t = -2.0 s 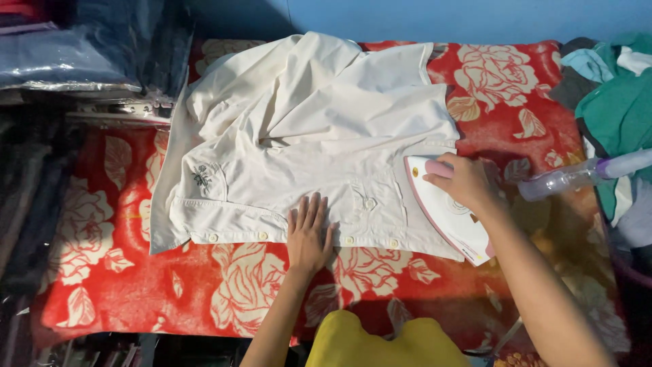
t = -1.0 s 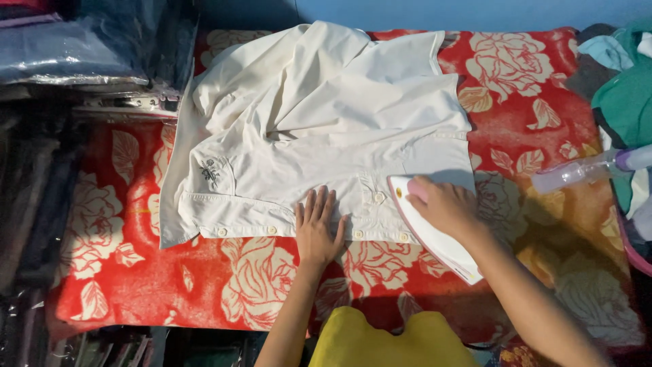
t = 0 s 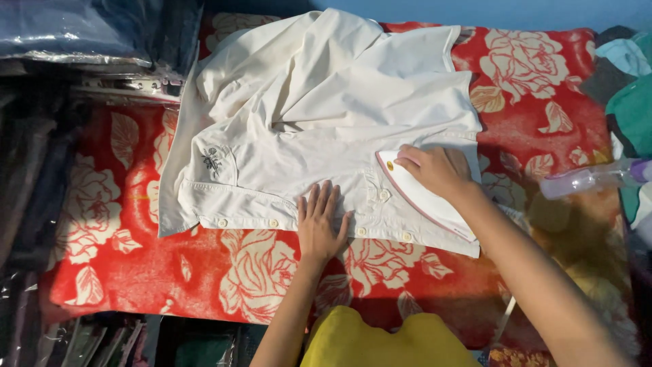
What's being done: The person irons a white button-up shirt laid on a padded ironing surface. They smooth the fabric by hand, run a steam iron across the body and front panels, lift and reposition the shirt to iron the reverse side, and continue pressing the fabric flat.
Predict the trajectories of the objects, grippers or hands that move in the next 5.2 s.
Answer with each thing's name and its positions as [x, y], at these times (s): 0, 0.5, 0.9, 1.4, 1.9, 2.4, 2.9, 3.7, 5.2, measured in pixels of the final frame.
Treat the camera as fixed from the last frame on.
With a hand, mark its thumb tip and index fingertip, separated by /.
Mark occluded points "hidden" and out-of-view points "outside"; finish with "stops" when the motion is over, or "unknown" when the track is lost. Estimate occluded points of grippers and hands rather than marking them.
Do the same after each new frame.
white and pink steam iron: [432, 194] [415, 175] [412, 178] [417, 169] [466, 215] [436, 213] [446, 214] [468, 218] [435, 195]
right hand: [401, 161]/[403, 155] [374, 152]/[382, 147] [372, 154]/[383, 154] [375, 143]/[387, 145] [422, 199]/[430, 192] [390, 211]/[397, 205] [399, 206]/[405, 198] [425, 208]/[431, 198] [391, 201]/[409, 195]

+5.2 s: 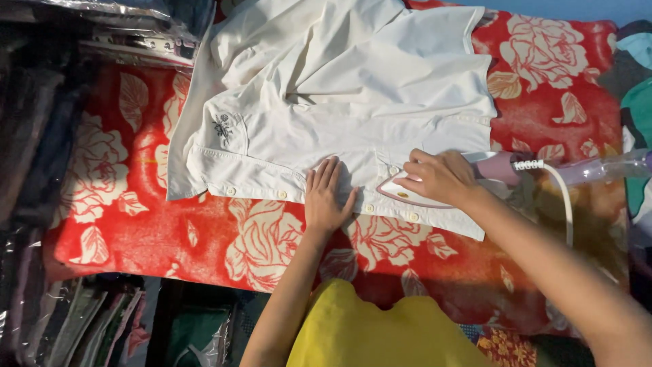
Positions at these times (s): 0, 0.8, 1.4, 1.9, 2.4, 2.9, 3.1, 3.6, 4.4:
white and pink steam iron: [446, 179] [411, 263] [377, 272] [376, 272] [378, 271] [355, 249] [351, 249] [344, 249] [294, 241]
left hand: [360, 191]/[341, 163] [360, 207]/[344, 170] [328, 216]/[315, 178] [326, 215]/[314, 178] [310, 214]/[302, 179] [300, 214]/[292, 177] [299, 215]/[292, 178] [296, 217]/[290, 180] [276, 219]/[266, 183]
right hand: [402, 183]/[420, 178] [387, 220]/[400, 216] [382, 222]/[397, 234] [383, 222]/[400, 231] [387, 233]/[403, 217] [362, 212]/[372, 206] [359, 214]/[370, 204] [356, 204]/[370, 193] [310, 201]/[325, 191]

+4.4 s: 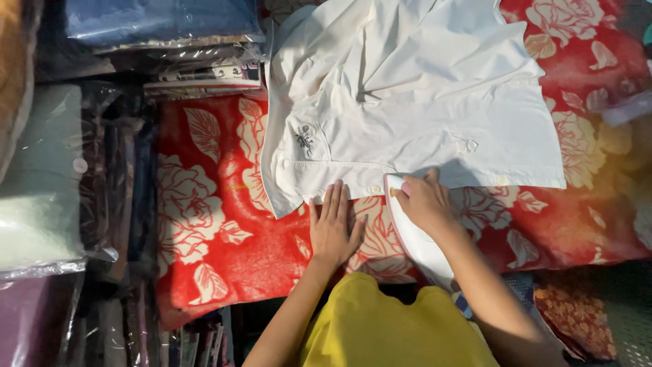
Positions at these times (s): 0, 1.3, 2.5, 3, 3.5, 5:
white and pink steam iron: [426, 229] [413, 239] [426, 229] [426, 229] [426, 229] [413, 240]
white button-up shirt: [405, 100] [408, 110] [408, 116] [398, 84] [432, 85] [426, 110]
left hand: [365, 219]/[345, 186] [279, 191]/[272, 195] [268, 188]/[264, 196] [268, 109]/[270, 126] [250, 130]/[245, 124] [305, 199]/[292, 195]
right hand: [396, 194]/[403, 182] [400, 211]/[410, 197] [528, 177]/[541, 176] [574, 89]/[596, 38] [606, 112]/[610, 107] [400, 233]/[397, 205]

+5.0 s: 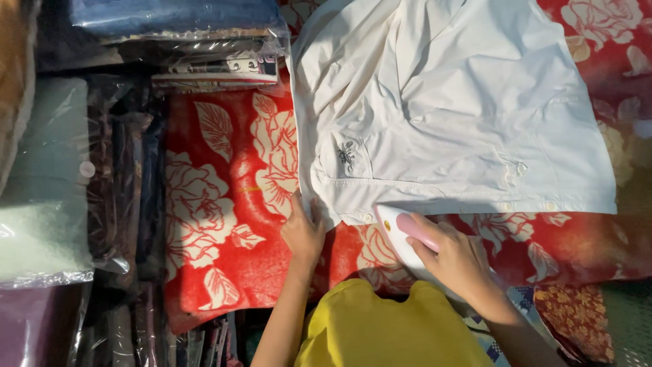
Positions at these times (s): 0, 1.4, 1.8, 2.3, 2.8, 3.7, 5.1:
white and pink steam iron: [433, 255] [400, 173] [404, 172] [398, 173] [396, 168] [461, 155] [554, 122]
white button-up shirt: [443, 114] [442, 103] [441, 99] [437, 96] [436, 94] [446, 104] [440, 104]
left hand: [315, 201]/[301, 196] [325, 162]/[319, 151] [340, 152]/[330, 147] [331, 140]/[327, 140] [323, 136]/[320, 136] [321, 140]/[317, 139] [434, 131]/[434, 106]
right hand: [414, 242]/[412, 214] [381, 185]/[369, 165] [386, 192]/[371, 173] [389, 190]/[373, 169] [374, 180]/[364, 160] [435, 154]/[430, 129] [499, 142]/[493, 121]

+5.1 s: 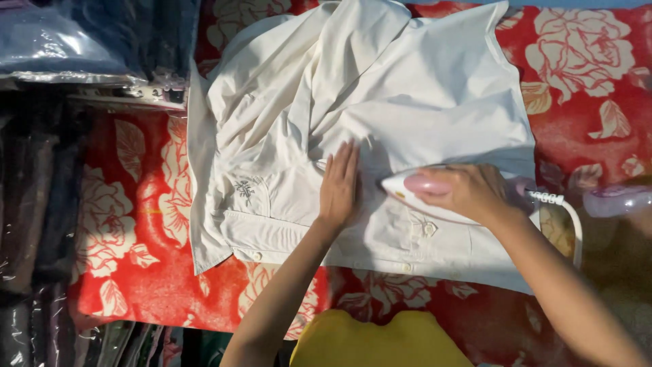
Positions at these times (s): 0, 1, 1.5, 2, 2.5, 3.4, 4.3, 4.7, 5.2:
white and pink steam iron: [454, 194] [412, 188] [396, 182] [386, 184] [386, 180] [346, 187] [338, 189] [360, 183] [372, 191]
left hand: [357, 173]/[357, 146] [321, 136]/[327, 123] [303, 177]/[272, 177] [278, 164]/[249, 163] [272, 171]/[237, 164] [261, 179]/[237, 164] [259, 179]/[233, 165] [260, 180]/[234, 166] [387, 264]/[391, 251]
right hand: [420, 196]/[418, 172] [381, 192]/[380, 166] [366, 187]/[363, 161] [356, 186]/[354, 158] [355, 176]/[357, 152] [314, 190]/[314, 168] [310, 193]/[306, 169] [334, 172]/[334, 149] [344, 195]/[342, 167]

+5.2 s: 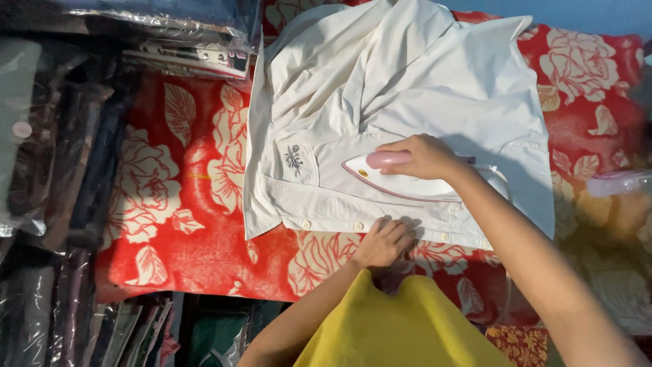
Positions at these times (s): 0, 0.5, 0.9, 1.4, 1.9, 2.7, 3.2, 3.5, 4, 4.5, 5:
white and pink steam iron: [407, 172] [407, 161] [407, 163] [402, 187] [399, 192] [400, 182] [397, 194] [395, 192] [397, 185] [391, 191] [395, 174]
left hand: [414, 244]/[416, 233] [439, 235]/[444, 227] [430, 248]/[437, 235] [411, 250]/[417, 239] [404, 253]/[411, 242] [402, 249]/[407, 239] [391, 246]/[392, 233] [389, 247]/[390, 236] [387, 246]/[388, 238] [387, 251]/[389, 239] [279, 178]/[228, 176]
right hand: [383, 174]/[378, 151] [380, 152]/[381, 132] [380, 151]/[381, 132] [377, 172]/[378, 151] [377, 181]/[377, 162] [377, 157]/[386, 142] [371, 180]/[378, 161] [367, 181]/[376, 163] [369, 165]/[381, 149] [365, 186]/[367, 168] [370, 159]/[375, 142]

